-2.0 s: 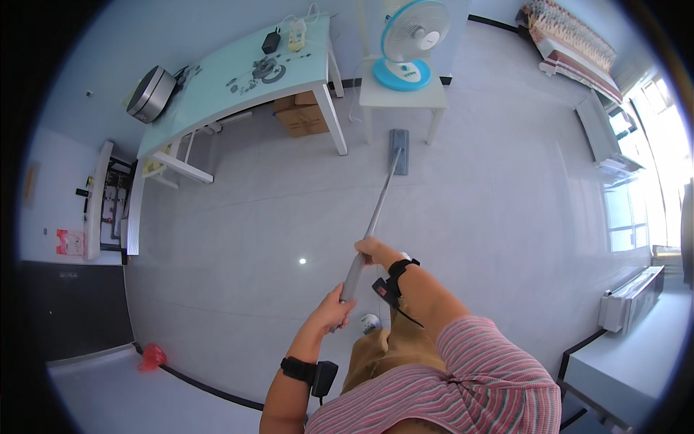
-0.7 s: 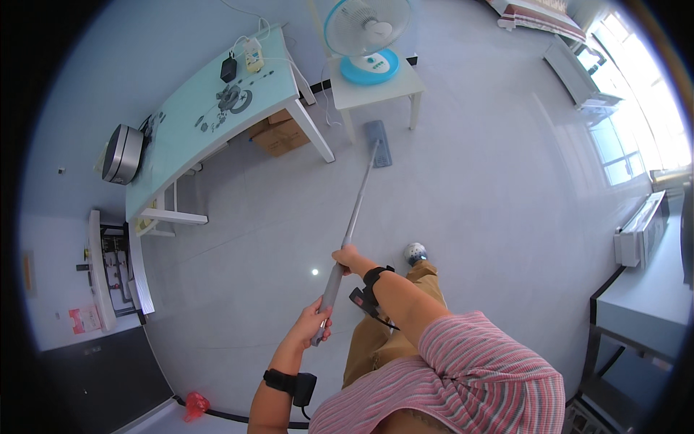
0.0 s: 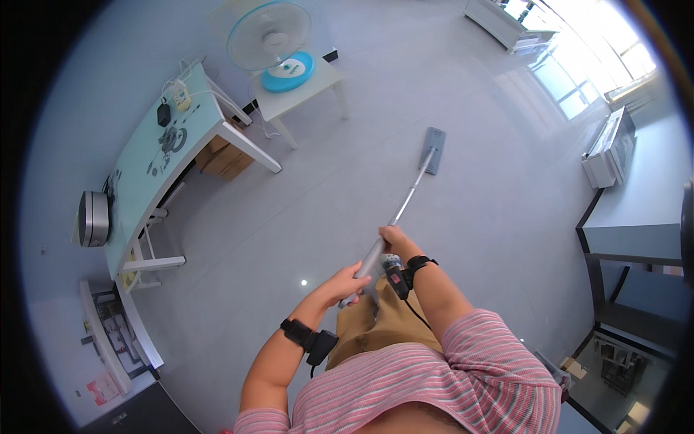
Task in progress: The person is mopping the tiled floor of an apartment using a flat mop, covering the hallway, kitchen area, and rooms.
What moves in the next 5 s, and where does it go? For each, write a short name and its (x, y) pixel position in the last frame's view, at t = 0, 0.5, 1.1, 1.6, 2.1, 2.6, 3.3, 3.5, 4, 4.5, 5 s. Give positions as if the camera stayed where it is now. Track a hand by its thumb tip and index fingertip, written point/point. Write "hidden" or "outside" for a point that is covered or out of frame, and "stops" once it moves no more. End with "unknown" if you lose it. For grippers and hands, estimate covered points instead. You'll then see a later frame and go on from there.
gray flat mop: (407, 202) (387, 207) (290, 208) (289, 171) (311, 140) (326, 186) (345, 235) (361, 236) (465, 256) (508, 290) (460, 270)
left hand: (369, 277)/(370, 264) (324, 310)/(319, 291) (293, 294)/(286, 279) (287, 235)/(282, 223) (314, 185)/(321, 186) (266, 239)/(277, 236) (353, 251)/(359, 253) (384, 260)/(387, 263) (476, 296)/(472, 296) (489, 302)/(484, 310) (387, 290)/(388, 286)
right hand: (383, 228)/(383, 230) (342, 254)/(343, 257) (288, 244)/(292, 245) (282, 207)/(284, 209) (313, 171)/(319, 168) (341, 218)/(349, 208) (365, 266)/(368, 266) (383, 275)/(383, 268) (473, 307)/(472, 295) (486, 304)/(483, 305) (388, 272)/(380, 279)

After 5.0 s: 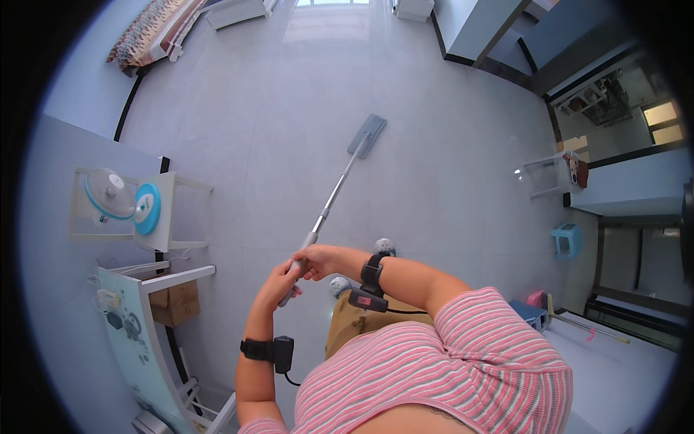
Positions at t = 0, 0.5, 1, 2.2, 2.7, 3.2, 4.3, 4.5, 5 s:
gray flat mop: (336, 191) (347, 189) (387, 185) (414, 191) (413, 190) (410, 189) (419, 206) (426, 214) (404, 220)
left hand: (299, 264)/(303, 260) (312, 293)/(303, 265) (341, 279)/(337, 248) unknown
right hand: (294, 252)/(296, 263) (318, 226)/(320, 227) (350, 215)/(352, 216) (410, 190)/(404, 192) (411, 188)/(404, 191) (411, 191)/(406, 192) (395, 211)/(392, 215) (401, 221)/(398, 223) (373, 229)/(370, 231)

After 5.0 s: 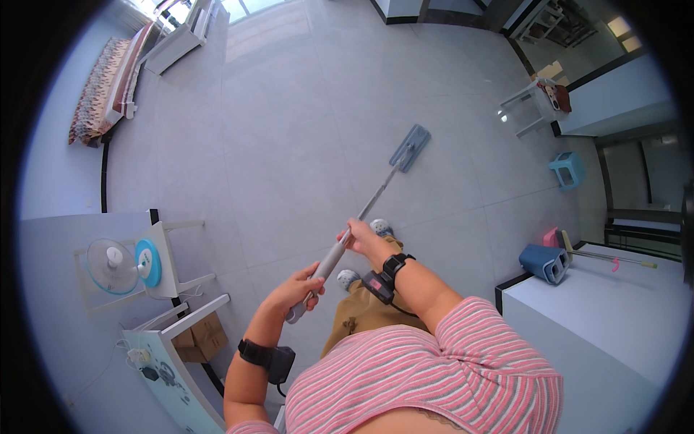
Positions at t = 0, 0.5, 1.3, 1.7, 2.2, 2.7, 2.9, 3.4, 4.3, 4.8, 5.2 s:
gray flat mop: (373, 201) (403, 173) (331, 204) (295, 199) (401, 132) (471, 131) (470, 126) (466, 97) (440, 24) (488, 25) (477, 12)
left hand: (323, 277)/(324, 262) (377, 230)/(378, 219) (307, 290)/(305, 271) (298, 300)/(282, 273) (388, 210)/(375, 185) (453, 178)/(442, 159) (453, 168)/(439, 152) (448, 109)/(439, 111) (442, 33)/(426, 30) (486, 26)/(474, 23) (471, 6)/(461, 7)
right hand: (349, 217)/(347, 220) (389, 181)/(387, 186) (316, 221)/(315, 225) (282, 231)/(286, 234) (378, 156)/(378, 161) (446, 146)/(443, 151) (444, 140)/(441, 144) (442, 113)/(438, 116) (420, 38)/(419, 40) (469, 34)/(467, 36) (457, 22)/(456, 23)

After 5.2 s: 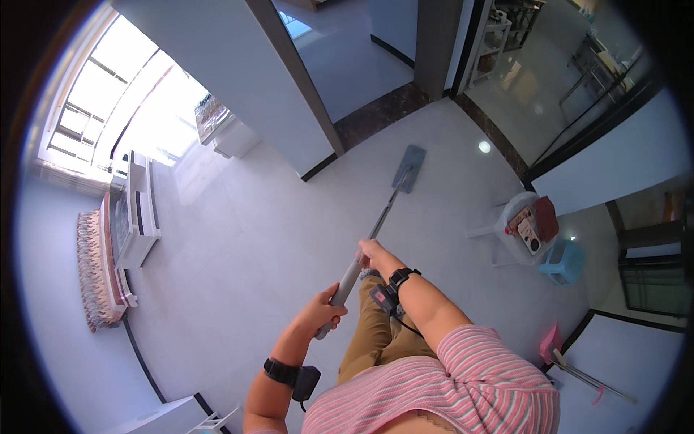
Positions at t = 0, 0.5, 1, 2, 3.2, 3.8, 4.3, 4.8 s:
gray flat mop: (380, 222) (339, 167) (384, 105) (458, 83) (530, 53) (542, 40) (554, 41) (559, 44)
left hand: (348, 308)/(342, 281) (318, 232)/(313, 219) (369, 138)/(360, 131) (428, 80)/(427, 83) (521, 50)/(523, 53) (541, 39)/(542, 41) (552, 40)/(554, 42) (560, 43)/(558, 45)
right hand: (362, 239)/(360, 243) (329, 198)/(327, 203) (364, 135)/(363, 138) (431, 100)/(430, 103) (516, 55)/(515, 57) (535, 45)/(534, 47) (548, 43)/(546, 46) (551, 46)/(551, 51)

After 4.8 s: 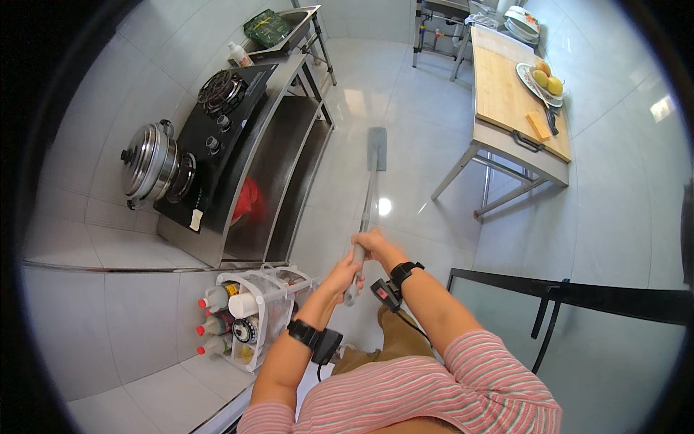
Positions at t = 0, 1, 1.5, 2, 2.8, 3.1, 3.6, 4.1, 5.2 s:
gray flat mop: (368, 205) (311, 338) (347, 371) (361, 390) (307, 405) (318, 421) (359, 431) outside outside
left hand: (361, 262)/(363, 248) (275, 405)/(275, 385) outside/(313, 412) outside/(320, 429) outside outside outside outside outside
right hand: (354, 235)/(361, 235) (296, 347)/(298, 350) (333, 375)/(335, 376) (335, 393)/(337, 394) (298, 406)/(300, 407) (312, 417)/(313, 417) (349, 423)/(351, 425) (358, 430)/(360, 430) outside

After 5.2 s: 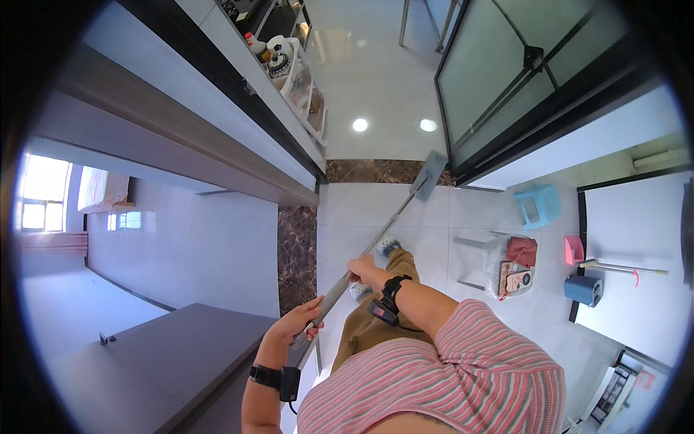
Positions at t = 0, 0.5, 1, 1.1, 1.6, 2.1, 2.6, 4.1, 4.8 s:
gray flat mop: (383, 231) (331, 215) (373, 234) (389, 240) (408, 257) (378, 283) (322, 327) (408, 301) (355, 390)
left hand: (320, 309)/(322, 296) (318, 301)/(315, 286) (345, 314)/(342, 297) (358, 317)/(355, 299) (378, 336)/(375, 322) (343, 382)/(341, 372) (317, 430)/(302, 415) (330, 375)/(337, 356) outside
right hand: (351, 262)/(353, 267) (322, 248)/(328, 249) (356, 258)/(359, 260) (369, 261)/(372, 263) (392, 268)/(392, 279) (361, 293)/(359, 298) (310, 342)/(312, 346) (386, 295)/(383, 296) (344, 398)/(344, 399)

